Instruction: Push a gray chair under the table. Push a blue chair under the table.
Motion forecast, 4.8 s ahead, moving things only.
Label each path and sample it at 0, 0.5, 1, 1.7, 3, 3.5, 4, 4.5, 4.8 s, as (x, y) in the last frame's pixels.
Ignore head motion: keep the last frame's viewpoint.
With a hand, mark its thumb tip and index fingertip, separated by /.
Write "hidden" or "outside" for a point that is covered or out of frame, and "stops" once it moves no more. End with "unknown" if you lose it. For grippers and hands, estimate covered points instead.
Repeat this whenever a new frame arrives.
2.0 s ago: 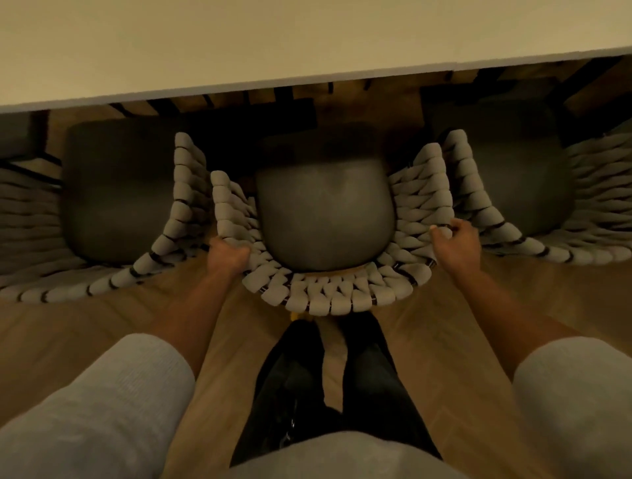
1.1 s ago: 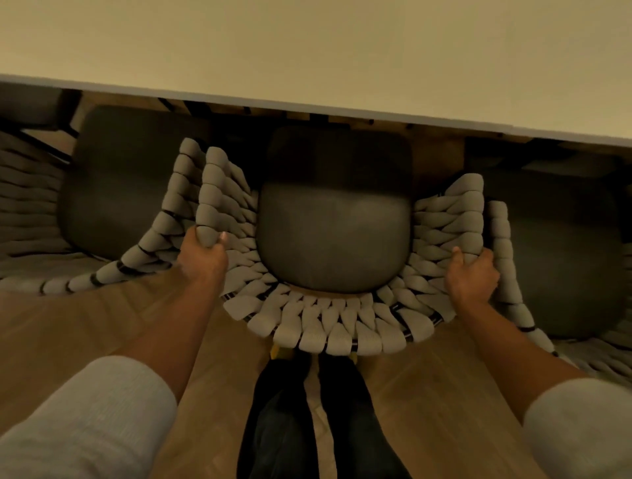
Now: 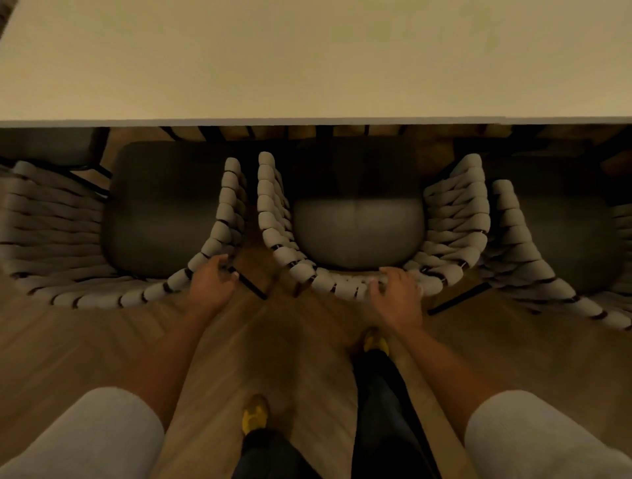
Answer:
left hand: (239, 273)/(227, 256) (143, 313)/(152, 289) (153, 282)/(163, 270) (175, 295)/(164, 283) (162, 297)/(161, 291) (165, 303)/(160, 293) (234, 315)/(235, 292) (453, 411)/(441, 383) (576, 424)/(554, 397)
right hand: (373, 279)/(381, 273) (330, 296)/(338, 283) (351, 287)/(346, 271) (317, 289)/(338, 283) (312, 289)/(338, 288) (318, 295)/(342, 287) (395, 356)/(413, 336) (591, 468)/(602, 445) outside

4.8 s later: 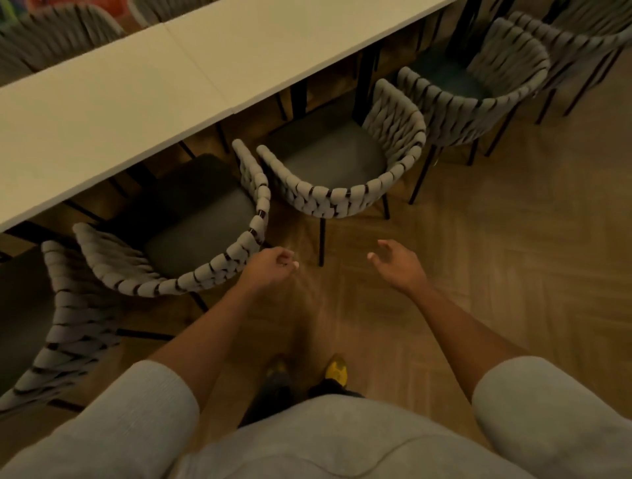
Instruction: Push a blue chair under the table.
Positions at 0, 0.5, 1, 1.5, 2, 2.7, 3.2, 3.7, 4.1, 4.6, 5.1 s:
gray woven chair with gray seat: (341, 158) (341, 158) (341, 149) (342, 158) (340, 162) (336, 142) (334, 145) (328, 144) stops
left hand: (298, 263)/(293, 257) (340, 203)/(334, 202) (334, 163)/(320, 167) (310, 162)/(283, 171) (293, 170)/(280, 171) (282, 136)/(268, 137) (282, 143)/(266, 144) (332, 118)/(311, 121) (427, 82)/(420, 89) (487, 81)/(478, 88) (456, 76)/(434, 84)
right hand: (369, 254)/(381, 242) (402, 199)/(410, 192) (414, 130)/(419, 132) (403, 110)/(412, 106) (402, 107)/(408, 107) (393, 90)/(400, 89) (389, 94)/(397, 92) (409, 99)/(414, 104) (483, 88)/(481, 92) (549, 75)/(546, 82) (545, 50)/(548, 53)

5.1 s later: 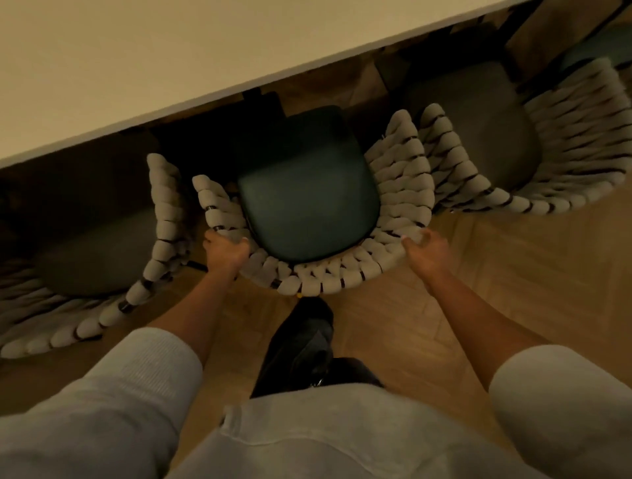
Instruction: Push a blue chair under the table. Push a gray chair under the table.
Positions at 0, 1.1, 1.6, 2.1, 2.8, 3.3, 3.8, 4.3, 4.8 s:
gray woven chair with gray seat: (89, 242) (89, 242) (89, 242) (89, 242) (89, 242) (81, 248) (85, 246) (95, 254) (97, 259)
gray woven chair with blue seat: (314, 202) (314, 189) (309, 187) (309, 182) (312, 180) (314, 174) (318, 174) (317, 159) (320, 168)
left hand: (246, 238)/(215, 236) (219, 206)/(211, 205) (241, 205)/(208, 202) (266, 238)/(236, 236) (224, 301)/(211, 287) (136, 317)/(126, 306) (141, 304)/(124, 311) (157, 305)/(144, 308) (154, 307)/(142, 312)
right hand: (402, 235)/(419, 230) (410, 159)/(418, 153) (400, 161)/(412, 160) (400, 183)/(415, 166) (343, 258)/(349, 245) (292, 265)/(311, 253) (307, 258)/(313, 253) (300, 240)/(299, 228) (309, 245)/(305, 233)

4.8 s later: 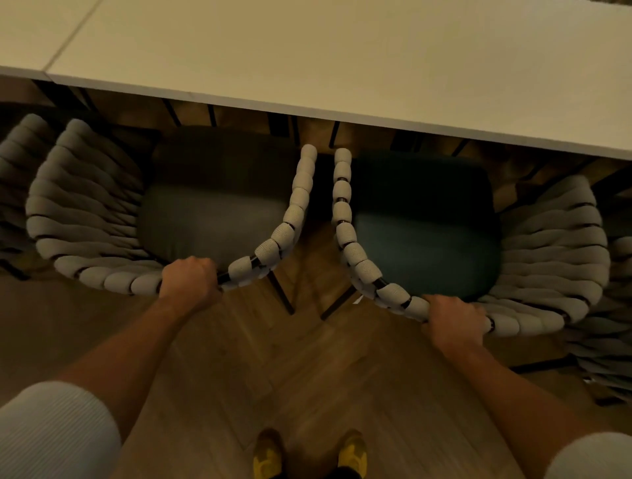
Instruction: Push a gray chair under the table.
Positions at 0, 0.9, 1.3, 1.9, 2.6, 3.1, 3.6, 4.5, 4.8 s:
gray woven chair with gray seat: (15, 178) (15, 178) (15, 178) (15, 178) (15, 178) (15, 178) outside outside (42, 178)
gray woven chair with gray seat: (197, 212) (190, 208) (194, 211) (195, 213) (192, 217) (169, 219) (114, 219) (80, 210) (80, 221)
gray woven chair with blue seat: (446, 242) (442, 233) (446, 239) (446, 240) (448, 240) (423, 236) stops
left hand: (220, 285)/(207, 283) (225, 277)/(211, 273) (227, 282)/(217, 278) (224, 283)/(213, 280) (208, 294)/(205, 273) (73, 315)/(75, 280) outside outside (10, 246)/(26, 226)
right hand: (422, 313)/(421, 298) (414, 305)/(422, 287) (412, 315)/(425, 299) (414, 315)/(425, 299) (412, 318)/(420, 303) (297, 304)/(320, 270) (37, 291)/(90, 260) (35, 266)/(91, 270) (135, 281)/(172, 266)

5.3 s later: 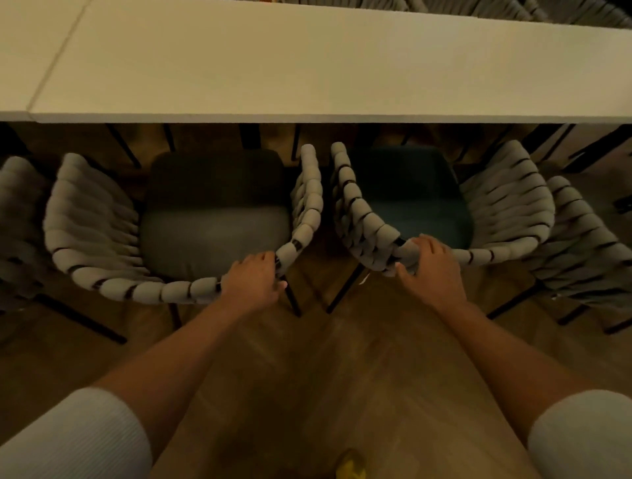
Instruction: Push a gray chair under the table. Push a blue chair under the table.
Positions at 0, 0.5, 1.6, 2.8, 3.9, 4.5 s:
gray woven chair with gray seat: (202, 227) (220, 222) (260, 195) hidden hidden hidden
gray woven chair with dark gray seat: (588, 252) (588, 252) (588, 252) (588, 252) (627, 233) outside
left hand: (287, 280)/(274, 261) (284, 271)/(271, 260) (397, 241)/(381, 205) outside (599, 218)/(575, 224) (606, 190)/(584, 200)
right hand: (397, 264)/(413, 241) (401, 256)/(407, 243) (509, 266)/(522, 251) outside outside outside

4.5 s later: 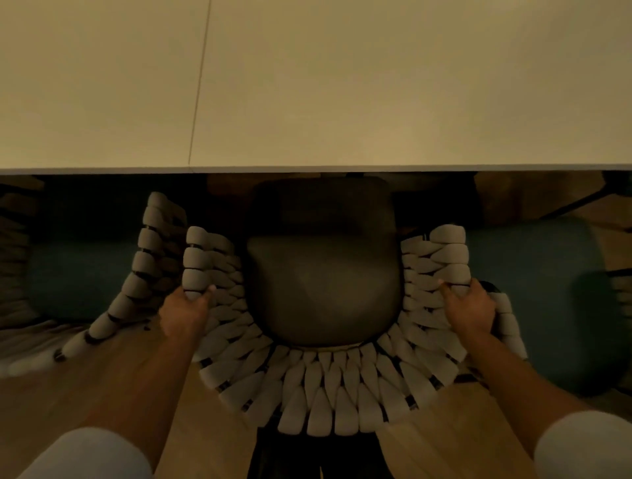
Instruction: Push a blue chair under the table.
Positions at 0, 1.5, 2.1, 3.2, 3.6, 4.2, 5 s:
gray woven chair with dark gray seat: (326, 294) (329, 268) stops
gray woven chair with blue seat: (553, 311) (553, 311) (553, 311) (553, 311) (562, 336) (557, 314) (540, 270)
left hand: (214, 285)/(199, 290) (387, 381)/(379, 358) outside/(569, 477) outside/(607, 384) (566, 380)/(525, 365) (540, 323)/(509, 322) (525, 247)/(503, 249)
right hand: (440, 280)/(453, 286) outside outside outside outside outside outside

